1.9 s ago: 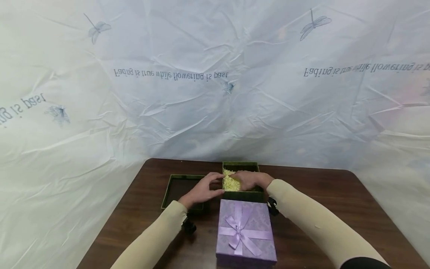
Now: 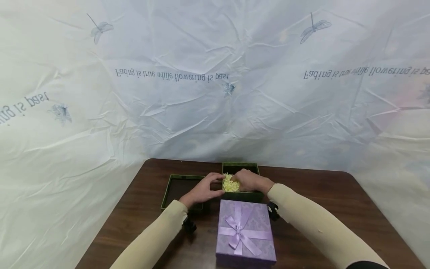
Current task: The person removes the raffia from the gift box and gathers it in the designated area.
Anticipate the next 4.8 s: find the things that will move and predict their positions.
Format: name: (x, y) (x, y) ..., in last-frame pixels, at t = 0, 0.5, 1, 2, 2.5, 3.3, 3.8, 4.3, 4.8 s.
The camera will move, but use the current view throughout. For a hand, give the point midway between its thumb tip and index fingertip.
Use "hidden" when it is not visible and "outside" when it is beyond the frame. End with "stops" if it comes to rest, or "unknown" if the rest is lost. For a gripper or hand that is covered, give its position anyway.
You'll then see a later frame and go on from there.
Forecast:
yellow raffia bundle: (232, 184) (233, 182) (235, 178) (239, 172) (240, 170) (247, 166) (254, 163) (263, 165) (271, 167)
right hand: (238, 188) (238, 185) (239, 179) (245, 169) (247, 166) (257, 161) (265, 158) (274, 161) (283, 162)

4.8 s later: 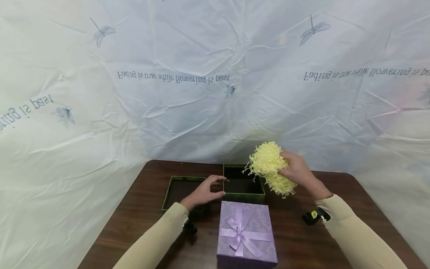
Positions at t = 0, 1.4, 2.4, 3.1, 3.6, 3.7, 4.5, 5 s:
yellow raffia bundle: (271, 167) (294, 180) (301, 189) (304, 192) (304, 194) (304, 194) (304, 198) (305, 199)
right hand: (283, 163) (305, 176) (312, 184) (315, 185) (315, 187) (315, 187) (314, 192) (313, 193)

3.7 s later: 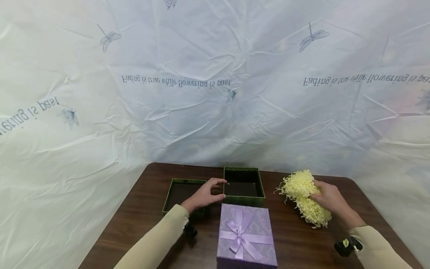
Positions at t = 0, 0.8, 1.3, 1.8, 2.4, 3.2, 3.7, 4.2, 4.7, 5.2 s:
right hand: (315, 191) (314, 196) (313, 197) (311, 197) (308, 199) (307, 200) (306, 197) (307, 195) (297, 196) (287, 202)

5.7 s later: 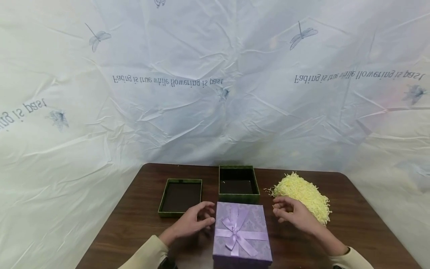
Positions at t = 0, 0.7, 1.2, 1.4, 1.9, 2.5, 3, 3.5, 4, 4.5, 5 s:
left hand: (216, 215) (215, 220) (217, 223) (217, 223) (218, 224) (218, 225) (218, 226) (218, 224) (218, 223) (217, 221) (216, 220)
right hand: (277, 207) (271, 215) (269, 220) (268, 220) (266, 223) (266, 224) (267, 223) (267, 222) (267, 221) (267, 218) (267, 217)

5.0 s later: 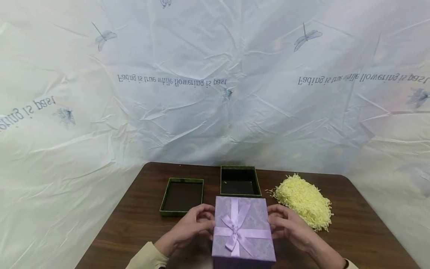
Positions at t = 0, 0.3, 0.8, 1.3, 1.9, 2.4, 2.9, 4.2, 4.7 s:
purple box lid with ribbon bow: (243, 227) (243, 224) (242, 220) (243, 217) (243, 211) (244, 208) (245, 204) stops
left hand: (217, 220) (217, 217) (216, 212) (217, 209) stops
right hand: (268, 218) (269, 214) (269, 210) (273, 204) (275, 203) (275, 202) (276, 204) (281, 208) (281, 208)

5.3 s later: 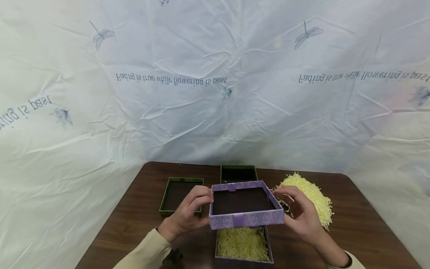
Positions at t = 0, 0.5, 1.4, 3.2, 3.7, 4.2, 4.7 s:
left hand: (214, 207) (212, 207) (217, 211) (215, 203) (215, 198) (215, 198) (217, 202)

